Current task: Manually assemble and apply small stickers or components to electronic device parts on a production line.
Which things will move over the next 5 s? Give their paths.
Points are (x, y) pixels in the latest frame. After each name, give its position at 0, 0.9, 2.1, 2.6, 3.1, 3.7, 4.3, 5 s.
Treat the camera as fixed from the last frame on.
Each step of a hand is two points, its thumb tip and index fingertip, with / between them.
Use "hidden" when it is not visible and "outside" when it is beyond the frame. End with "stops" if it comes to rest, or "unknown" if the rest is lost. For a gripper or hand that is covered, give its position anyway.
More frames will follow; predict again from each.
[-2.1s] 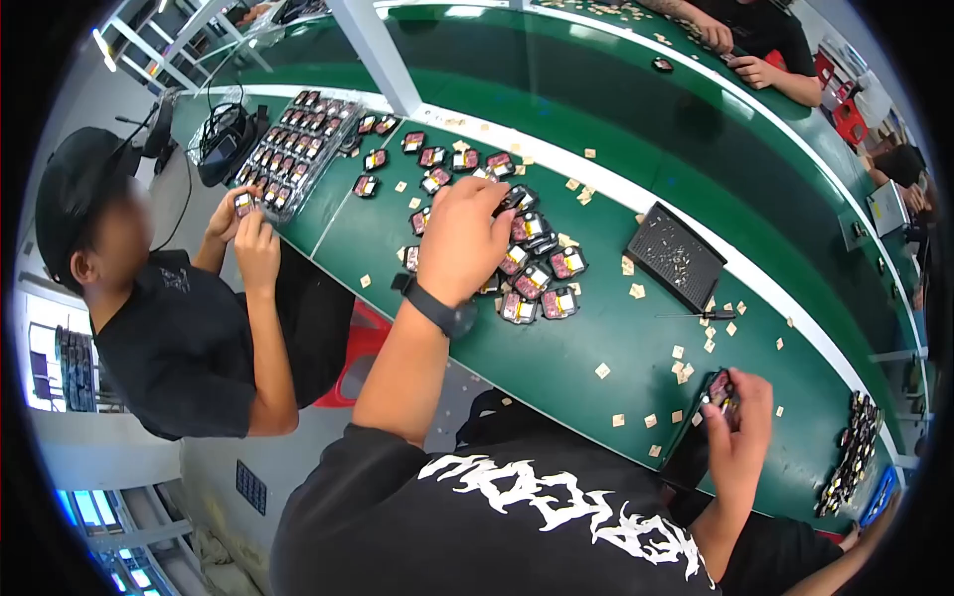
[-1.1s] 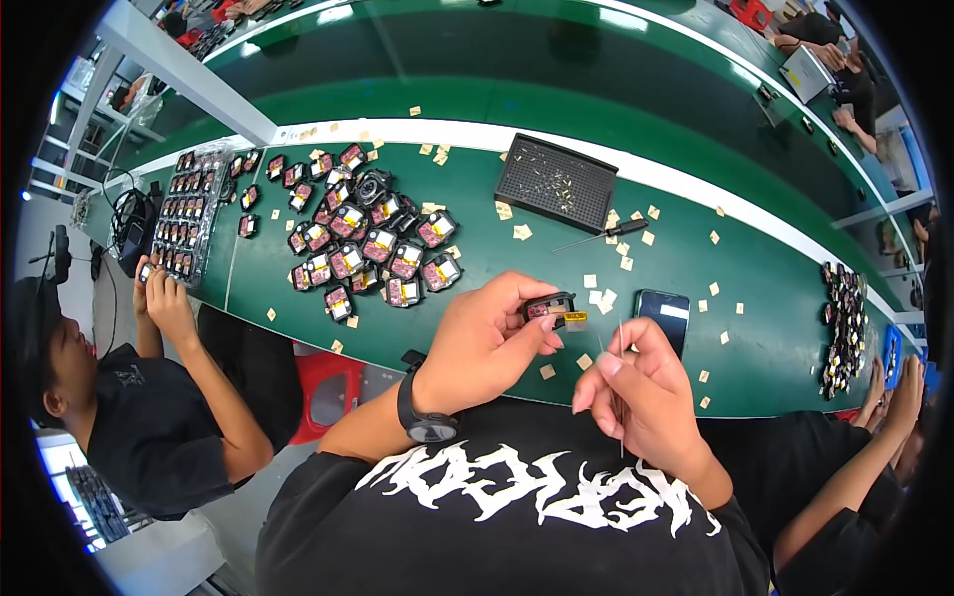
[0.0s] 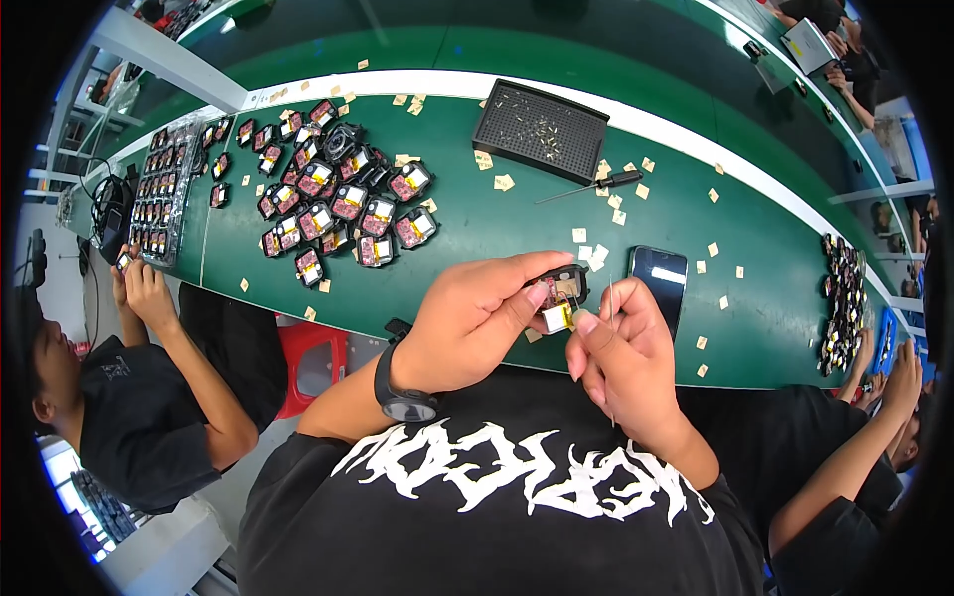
metal tweezers: (611, 350) (617, 318) hidden hidden hidden hidden hidden hidden
black watch module with battery: (559, 295) (554, 291) (569, 305) (405, 182) hidden hidden hidden hidden
black watch module with battery: hidden hidden hidden hidden hidden (701, 231) (663, 239) hidden
left hand: (536, 292)/(565, 261) (546, 301)/(554, 282) (555, 324)/(570, 300) (401, 196)/(403, 171) (343, 155)/(325, 123) (509, 286)/(524, 261) (586, 263)/(586, 216) (287, 171)/(278, 154)
right hand: (586, 312)/(602, 314) (575, 314)/(578, 302) (573, 296)/(589, 300) (666, 291)/(653, 303) (689, 292)/(697, 329) (791, 273)/(807, 275) (679, 263)/(692, 232) (826, 260)/(822, 272)

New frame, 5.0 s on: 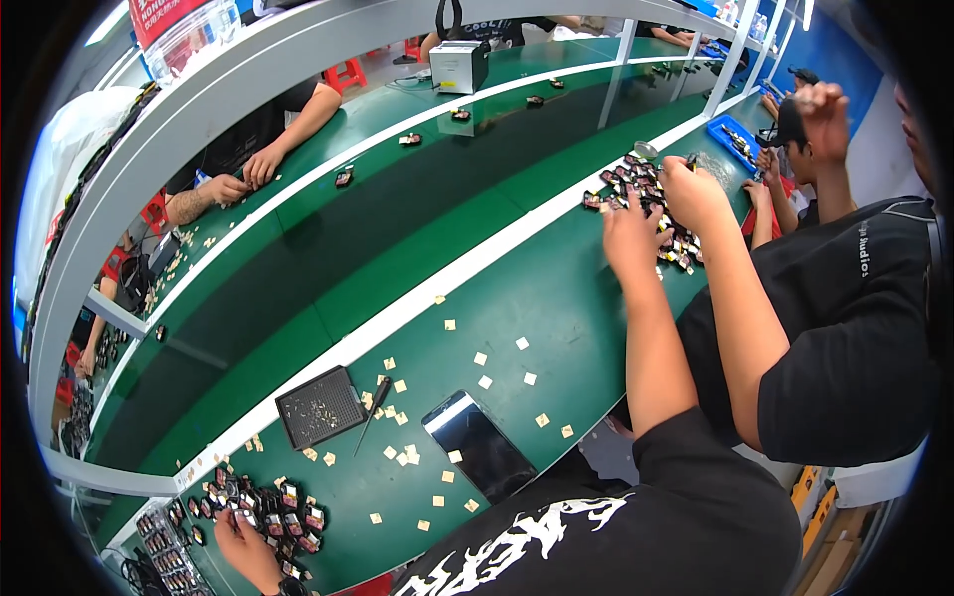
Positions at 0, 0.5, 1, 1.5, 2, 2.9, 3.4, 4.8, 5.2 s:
bunch of watch modules: (614, 194) (614, 194) (642, 217) (638, 214) (611, 241) (544, 339) (532, 334) (487, 369) (487, 369)
black watch module with battery: hidden hidden hidden hidden hidden hidden (568, 292) (392, 478) (394, 483)
left hand: (237, 519)/(224, 511) (315, 450)/(296, 414) (616, 216)/(599, 180) (631, 215)/(630, 202) (596, 245)/(599, 232) (523, 328)/(527, 298) (492, 361)/(483, 322) (399, 497)/(380, 454) (389, 497)/(386, 459)
right hand: (606, 212)/(618, 218) (684, 215)/(682, 228) (668, 230)/(672, 249) (634, 228)/(648, 250) (593, 271)/(608, 285) (563, 316)/(592, 324) (575, 303)/(592, 292) (428, 503)/(436, 499) (427, 495)/(433, 490)

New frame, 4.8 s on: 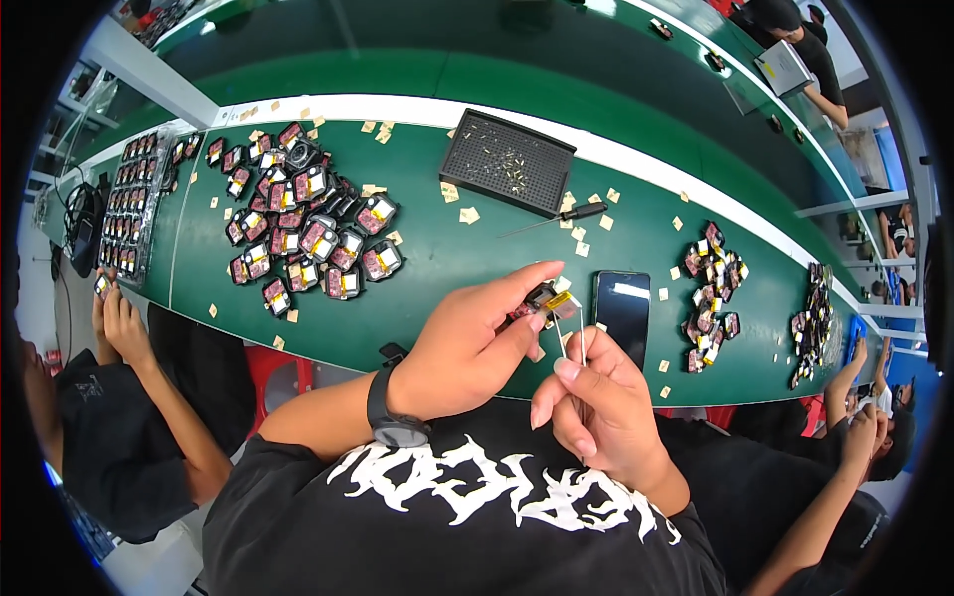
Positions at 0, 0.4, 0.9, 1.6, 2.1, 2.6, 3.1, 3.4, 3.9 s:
metal tweezers: (574, 355) (580, 351) (594, 344) (597, 354) (602, 346) (602, 337) (603, 336) (600, 338) (724, 350)
black watch module with battery: (547, 299) (552, 307) (547, 315) (551, 326) (561, 328) (556, 343) (553, 337) (548, 338) (527, 339)
left hand: (535, 325)/(558, 265) (535, 318)/(564, 277) (530, 305)/(556, 292) (534, 340)/(563, 294) (541, 343)/(575, 298) (535, 361)/(580, 313) (537, 359)/(576, 311) (535, 354)/(569, 303) (503, 361)/(559, 294)
right hand: (568, 358)/(576, 360) (571, 349)/(580, 349) (586, 353)/(605, 335) (569, 357)/(573, 339) (562, 346)/(567, 334) (551, 353)/(568, 337) (557, 345)/(562, 335) (559, 348)/(562, 334) (704, 336)/(715, 328)

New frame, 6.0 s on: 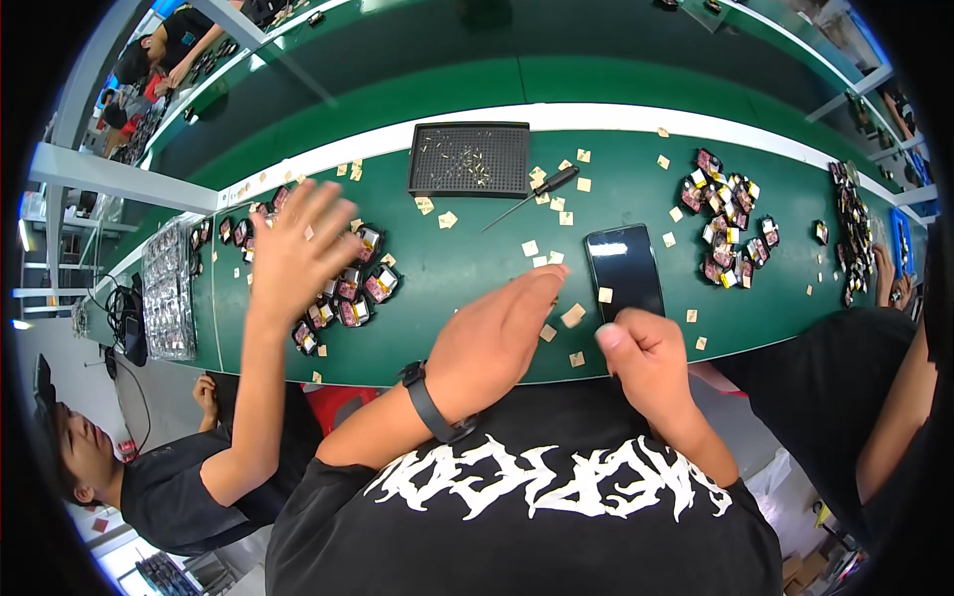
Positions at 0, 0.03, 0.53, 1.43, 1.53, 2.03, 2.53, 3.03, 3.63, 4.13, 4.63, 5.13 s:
metal tweezers: hidden hidden (588, 313) (586, 324) (586, 321) (581, 301) (632, 302) (625, 324) (623, 315) (619, 297) (762, 292) hidden
black watch module with battery: hidden hidden (538, 288) (544, 301) (546, 306) (551, 309) (550, 306) (550, 310) (555, 303) (556, 310) (526, 310) (500, 321)
left hand: (543, 317)/(560, 278) (539, 314)/(557, 278) (541, 308)/(549, 275) (540, 319)/(542, 292) (542, 319)/(546, 285) (553, 321)/(560, 286) (555, 315)/(561, 295) (554, 315)/(566, 298) (559, 321)/(572, 297) (561, 329)/(577, 300) (526, 321)/(547, 282) (493, 332)/(516, 284)
right hand: (587, 334)/(603, 353) (583, 335)/(598, 347) (589, 334)/(590, 304) (575, 323)/(597, 320) (575, 327)/(598, 320) (566, 319)/(565, 291) (580, 313)/(583, 308) (583, 321)/(585, 307) (581, 315)/(582, 304) (575, 311)/(585, 298) (740, 274)/(743, 270) (723, 270)/(735, 251)

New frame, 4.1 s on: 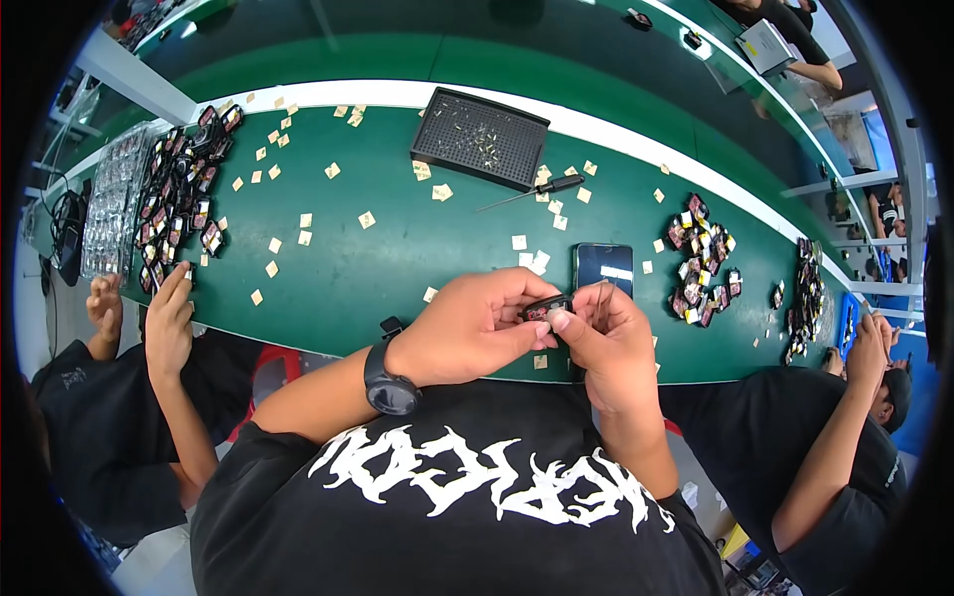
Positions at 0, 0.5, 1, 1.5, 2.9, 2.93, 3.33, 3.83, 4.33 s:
metal tweezers: (604, 310) (721, 335) hidden hidden (632, 339) (624, 349) (629, 346) (614, 334) (617, 341)
black watch module with battery: (546, 310) (524, 304) (510, 308) (249, 199) (238, 206) stops
black watch module with battery: hidden hidden (694, 310) (697, 318) (648, 288) (638, 297) (567, 290) (565, 291) (559, 293)
left hand: (541, 329)/(560, 303) (512, 314)/(538, 280) (482, 319)/(518, 274) (250, 204)/(245, 198) (571, 304)/(576, 289) (580, 301)/(585, 285) (564, 269)/(585, 272) (557, 281)/(575, 275) (563, 303)/(582, 283)
right hand: (558, 314)/(568, 304) (705, 315)/(707, 312) (687, 307)/(701, 293) (685, 321)/(698, 301) (638, 330)/(648, 313) (631, 339)/(642, 322) (624, 345)/(619, 322) (605, 331)/(599, 327) (616, 322)/(597, 351)

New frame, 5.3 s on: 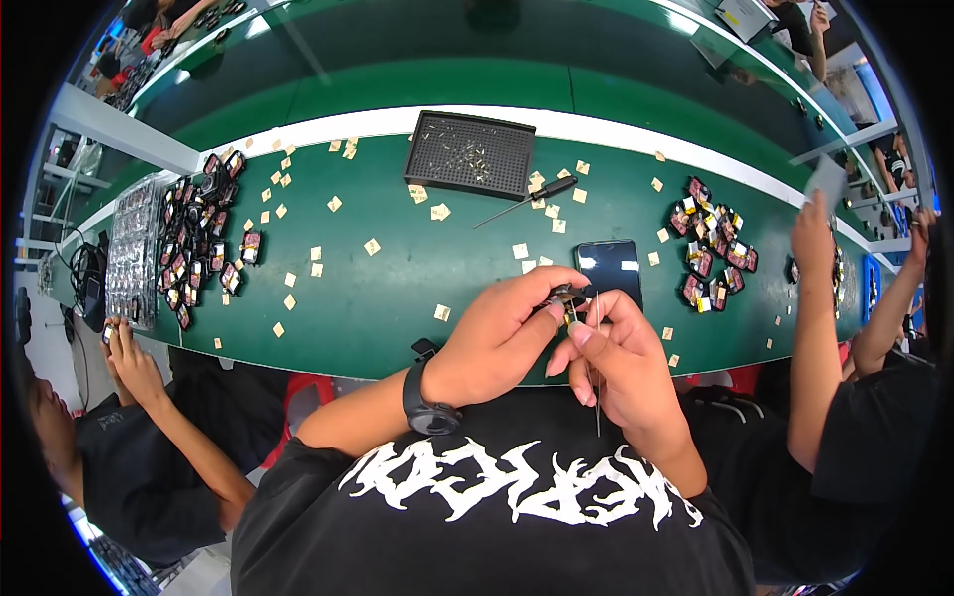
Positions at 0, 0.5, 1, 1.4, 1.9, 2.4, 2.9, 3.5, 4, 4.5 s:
metal tweezers: (596, 365) (600, 367) (581, 325) (585, 322) hidden hidden hidden (591, 316) (569, 314) (573, 320)
black watch module with battery: (566, 298) (560, 304) (537, 305) (536, 313) (541, 313) (550, 305) (544, 299) (545, 324) (524, 326) (513, 333)
left hand: (553, 309)/(579, 281) (547, 316)/(572, 289) (532, 311)/(552, 291) (526, 328)/(550, 291) (529, 324)/(546, 284) (540, 319)/(553, 276) (526, 331)/(543, 281) (530, 348)/(557, 301) (512, 344)/(540, 298) (513, 353)/(534, 288)
right hand: (578, 324)/(585, 320) (571, 324)/(582, 322) (579, 332)/(590, 320) (559, 339)/(563, 319) (555, 332)/(559, 324) (557, 317)/(553, 316) (541, 320)/(543, 312) (542, 323)/(567, 315) (528, 333)/(543, 312) (532, 337)/(532, 325)

